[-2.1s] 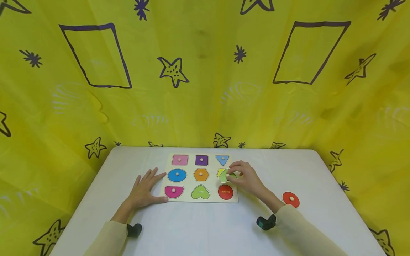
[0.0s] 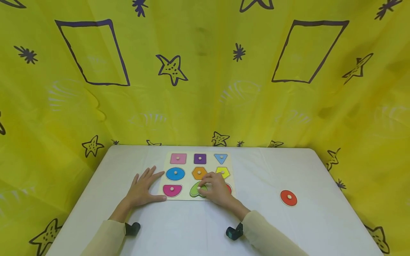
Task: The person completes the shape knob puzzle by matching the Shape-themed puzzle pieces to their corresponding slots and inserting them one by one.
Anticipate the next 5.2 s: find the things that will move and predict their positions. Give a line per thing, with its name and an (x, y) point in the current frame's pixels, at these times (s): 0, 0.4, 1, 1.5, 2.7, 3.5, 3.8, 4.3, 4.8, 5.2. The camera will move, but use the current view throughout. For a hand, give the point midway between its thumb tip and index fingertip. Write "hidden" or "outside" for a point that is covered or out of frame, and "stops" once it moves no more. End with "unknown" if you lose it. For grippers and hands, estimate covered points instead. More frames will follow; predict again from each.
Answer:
right hand: (202, 190) (201, 192) (201, 192) (205, 189) (257, 187) (288, 193) (290, 196) stops

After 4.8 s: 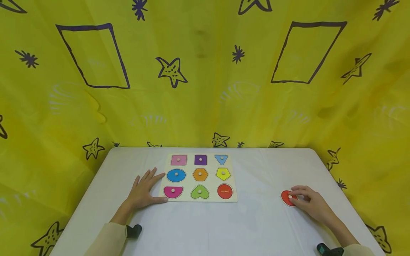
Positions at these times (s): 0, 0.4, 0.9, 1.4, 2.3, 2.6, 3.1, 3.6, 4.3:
red circle puzzle piece: (290, 198) (289, 198) (290, 198) (289, 198) (276, 181) (265, 176) (248, 175) (234, 181) (225, 189)
right hand: (293, 199) (293, 198) (293, 198) (293, 198) (279, 181) (268, 176) (251, 176) (237, 182) (229, 190)

